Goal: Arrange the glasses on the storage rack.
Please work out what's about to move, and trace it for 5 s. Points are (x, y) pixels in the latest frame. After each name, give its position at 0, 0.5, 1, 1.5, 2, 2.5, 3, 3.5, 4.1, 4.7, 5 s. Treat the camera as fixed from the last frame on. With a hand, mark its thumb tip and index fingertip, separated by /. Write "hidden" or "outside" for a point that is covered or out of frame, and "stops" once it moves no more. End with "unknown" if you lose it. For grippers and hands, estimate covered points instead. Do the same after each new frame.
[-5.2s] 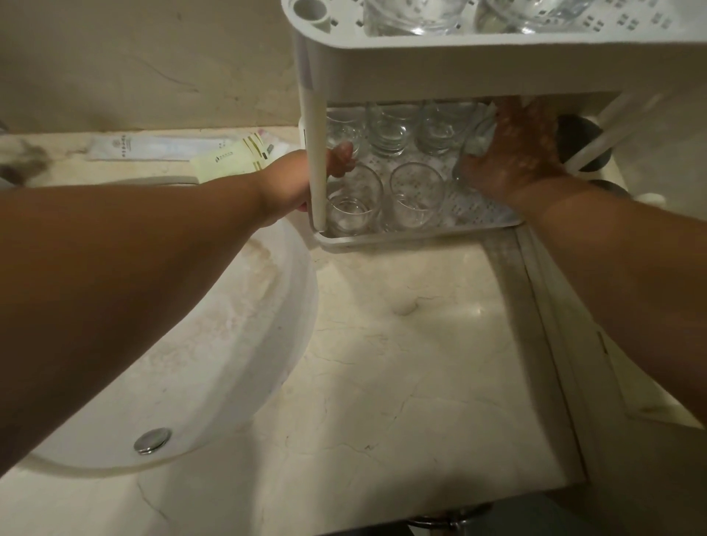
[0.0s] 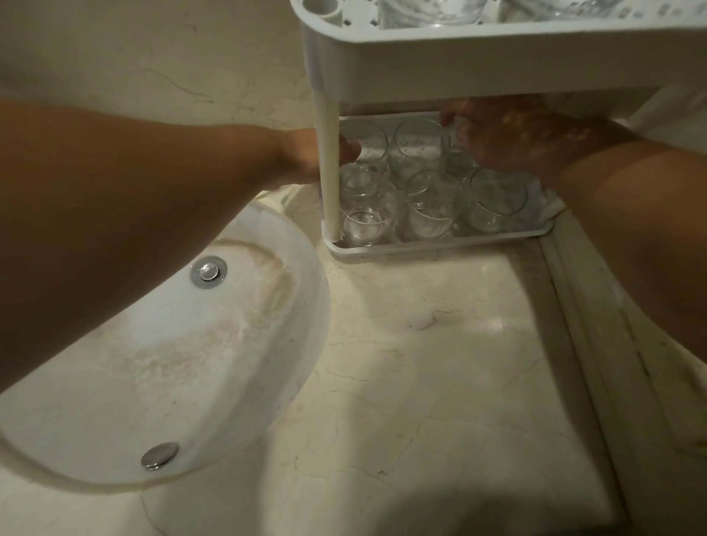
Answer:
clear glass tumbler: (431, 11) (431, 11) (431, 11) (431, 11) (431, 11) (431, 11) outside outside (400, 0) outside outside
right hand: (451, 116)/(436, 112) (461, 130)/(448, 130) (460, 143)/(462, 102) (457, 165)/(480, 122) (459, 231)/(476, 155) outside outside outside outside outside outside

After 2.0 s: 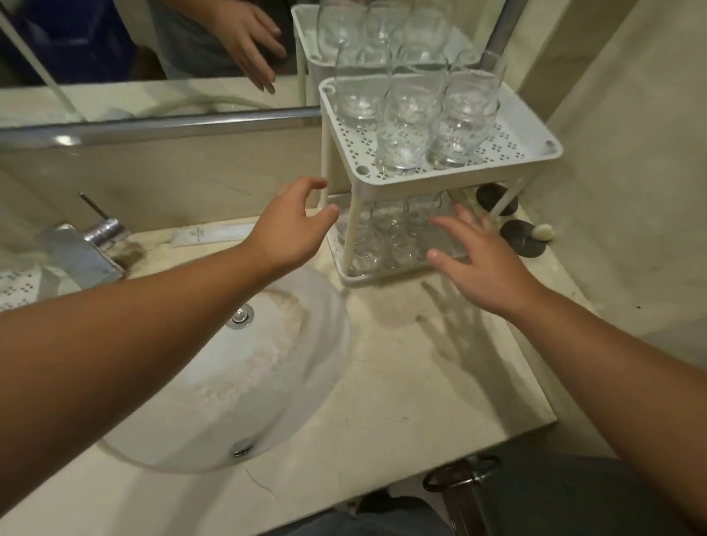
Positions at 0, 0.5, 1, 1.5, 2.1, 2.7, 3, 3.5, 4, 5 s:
clear glass tumbler: (405, 128) (405, 128) (394, 136) (376, 145) (380, 149) (386, 148) (393, 144) (392, 146) (395, 143) (404, 143)
clear glass tumbler: (462, 124) (462, 124) (462, 124) (462, 124) (462, 124) (462, 124) (462, 124) (462, 124) (462, 124) (445, 121)
clear glass tumbler: (477, 80) (477, 80) (477, 80) (481, 80) (480, 87) (532, 122) (536, 119) stops
clear glass tumbler: (418, 77) (418, 77) (418, 77) (418, 77) (418, 77) (418, 77) (418, 77) (418, 81) (475, 69) (510, 54)
left hand: (333, 203)/(326, 179) (409, 118)/(397, 53) (439, 135)/(406, 64) (420, 149)/(398, 89) (408, 159)/(395, 93) (408, 156)/(396, 96) (411, 159)/(399, 95) (411, 163)/(396, 92) (409, 165)/(399, 92) (377, 78)/(354, 8)
right hand: (427, 251)/(427, 217) (482, 147)/(499, 92) (448, 126)/(462, 54) (484, 47)/(483, 39) (478, 104)/(452, 55) (526, 141)/(502, 93) (528, 94)/(505, 68) (408, 76)/(380, 33) (454, 69)/(437, 24) (438, 118)/(427, 75)

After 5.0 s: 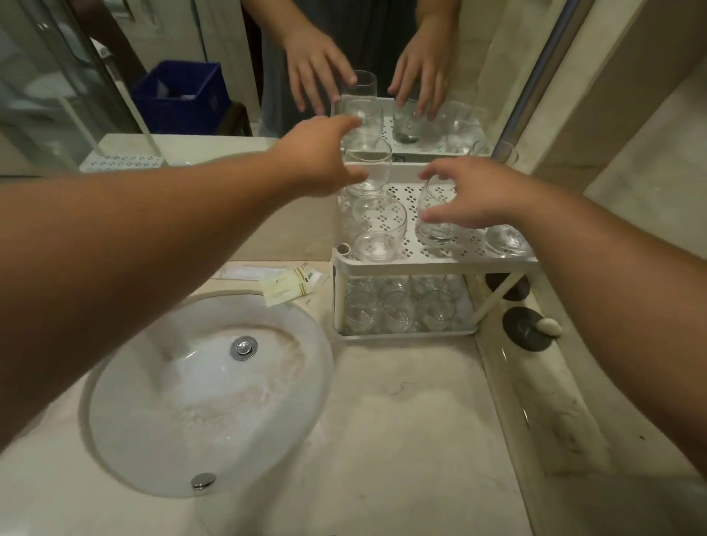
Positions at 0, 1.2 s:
left hand: (368, 173)/(358, 116) (416, 205)/(400, 191)

